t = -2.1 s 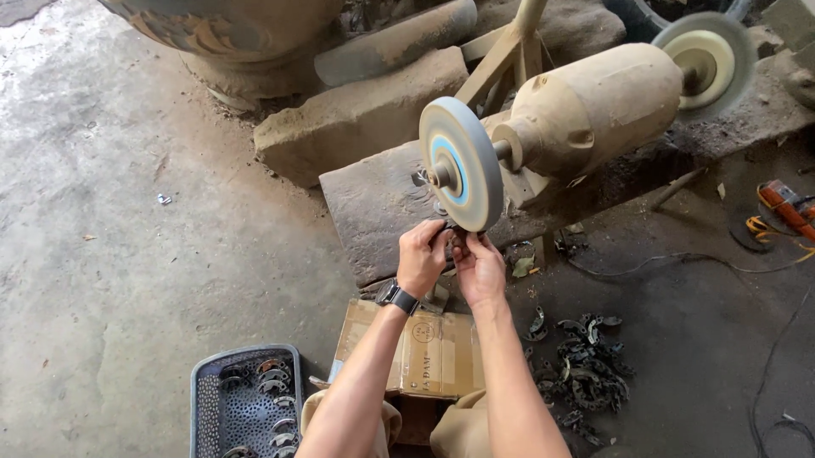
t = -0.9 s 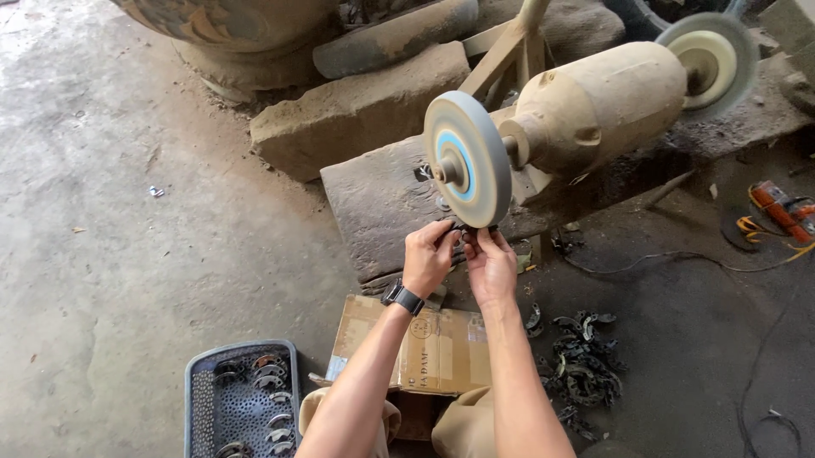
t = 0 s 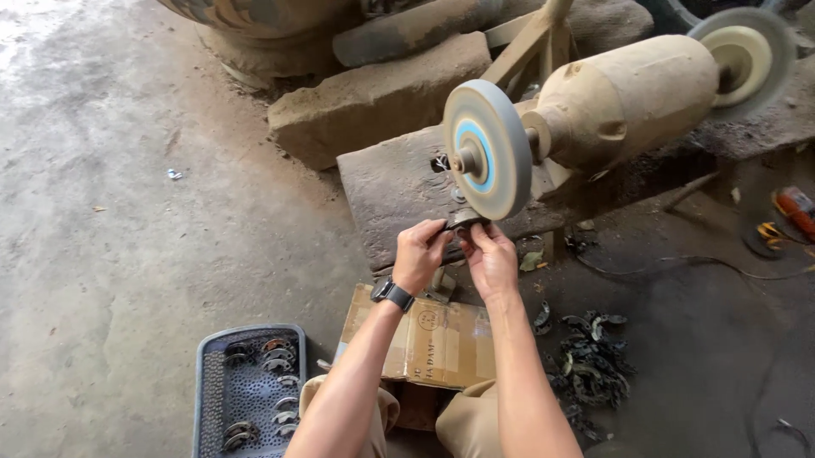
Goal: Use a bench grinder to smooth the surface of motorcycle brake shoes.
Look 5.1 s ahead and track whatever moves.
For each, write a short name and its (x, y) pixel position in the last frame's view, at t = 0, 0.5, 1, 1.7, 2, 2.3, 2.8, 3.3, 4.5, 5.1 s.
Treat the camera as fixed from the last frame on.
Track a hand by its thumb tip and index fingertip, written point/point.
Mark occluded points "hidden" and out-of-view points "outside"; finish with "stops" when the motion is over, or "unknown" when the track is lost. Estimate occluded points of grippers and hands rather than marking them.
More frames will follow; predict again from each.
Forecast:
curved metal brake shoe: (465, 220) (472, 218) (475, 215) (485, 221) (476, 217) (461, 219) (461, 215) (459, 214) (460, 214) (485, 227)
left hand: (449, 233)/(445, 224) (461, 230)/(457, 221) (456, 232)/(453, 223) (474, 225)/(471, 217) (464, 232)/(460, 225) (444, 238)/(439, 234) (448, 232)/(443, 225) (441, 232)/(437, 227) (441, 230)/(437, 221) (470, 229)/(467, 227)
right hand: (478, 224)/(475, 215) (489, 221)/(485, 213) (485, 221)/(483, 210) (503, 223)/(498, 215) (492, 220)/(488, 210) (474, 224)/(469, 219) (476, 215)/(470, 210) (470, 217)/(466, 213) (471, 218)/(467, 212) (498, 228)/(495, 223)

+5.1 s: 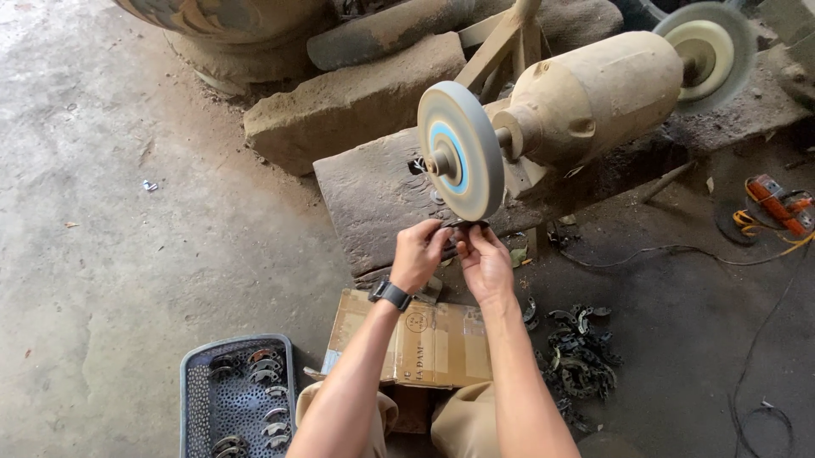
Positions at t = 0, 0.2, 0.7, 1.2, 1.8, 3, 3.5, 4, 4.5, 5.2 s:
right hand: (477, 226)/(473, 221) (484, 223)/(479, 218) (487, 218)/(481, 211) (483, 221)/(479, 216) (478, 224)/(474, 218) (490, 218)/(486, 210) (481, 220)/(476, 213) (472, 228)/(468, 221) (471, 218)/(468, 210) (475, 223)/(471, 214)

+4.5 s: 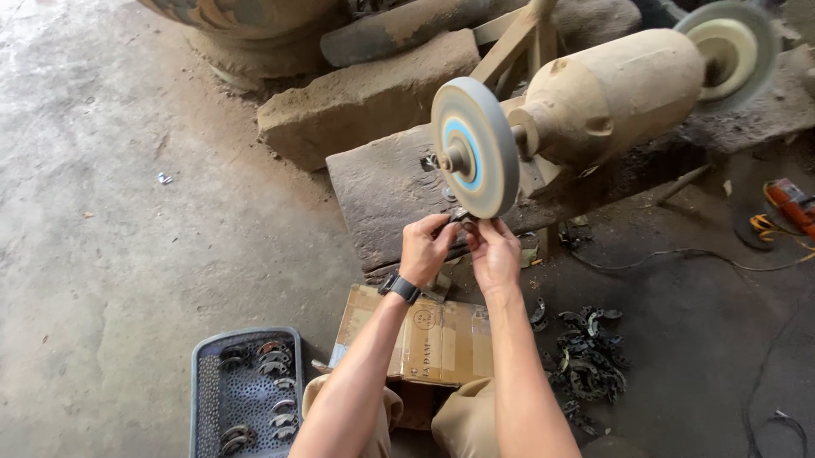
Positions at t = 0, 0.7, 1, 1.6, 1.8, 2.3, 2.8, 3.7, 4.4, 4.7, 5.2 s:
curved metal brake shoe: (465, 218) (470, 217) (465, 217) (456, 217) (457, 220) (471, 218) (454, 212) (457, 213) (491, 219) (466, 216) (470, 219)
left hand: (456, 225)/(451, 219) (458, 229)/(454, 222) (447, 228)/(445, 220) (439, 229)/(436, 221) (448, 227)/(444, 221) (450, 228)/(449, 218) (442, 229)/(440, 225) (441, 230)/(437, 221) (472, 219)/(472, 223) (457, 230)/(456, 231) (447, 229)/(450, 218)
right hand: (484, 217)/(481, 209) (489, 222)/(485, 213) (479, 224)/(474, 218) (471, 222)/(465, 215) (479, 222)/(472, 216) (482, 224)/(478, 215) (470, 213)/(466, 207) (475, 221)/(467, 216) (505, 229)/(497, 225) (488, 219)/(481, 219) (484, 224)/(478, 218)

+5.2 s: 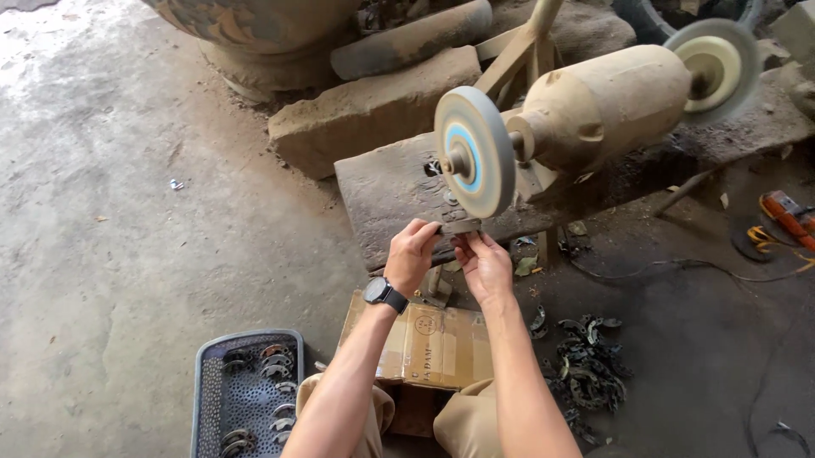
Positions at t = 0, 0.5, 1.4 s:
curved metal brake shoe: (460, 226) (462, 224) (352, 291)
left hand: (437, 236)/(440, 225) (446, 231)/(450, 216) (355, 321)/(356, 304)
right hand: (474, 231)/(468, 227) (480, 227)/(475, 222) (369, 275)/(364, 276)

